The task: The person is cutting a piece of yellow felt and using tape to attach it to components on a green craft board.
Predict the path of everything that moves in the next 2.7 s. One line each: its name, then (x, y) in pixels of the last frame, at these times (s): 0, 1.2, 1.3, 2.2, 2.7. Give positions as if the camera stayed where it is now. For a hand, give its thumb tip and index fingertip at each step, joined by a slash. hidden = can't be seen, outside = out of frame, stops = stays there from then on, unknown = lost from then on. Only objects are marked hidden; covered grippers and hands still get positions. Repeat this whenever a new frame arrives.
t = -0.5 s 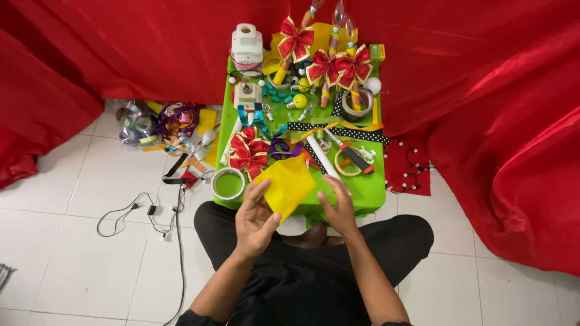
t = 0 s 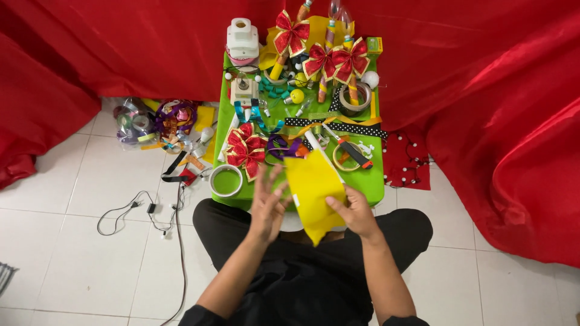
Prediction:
yellow felt piece: (314, 193) (329, 197) (328, 198) (329, 196) (305, 226)
left hand: (281, 191)/(266, 163) (316, 219)/(314, 215) (315, 219)/(313, 216) (308, 219)/(309, 214) (303, 218)/(305, 215)
right hand: (328, 202)/(325, 198) (334, 207)/(333, 203) (334, 209)/(333, 204) (334, 200)/(334, 195) (310, 221)/(310, 210)

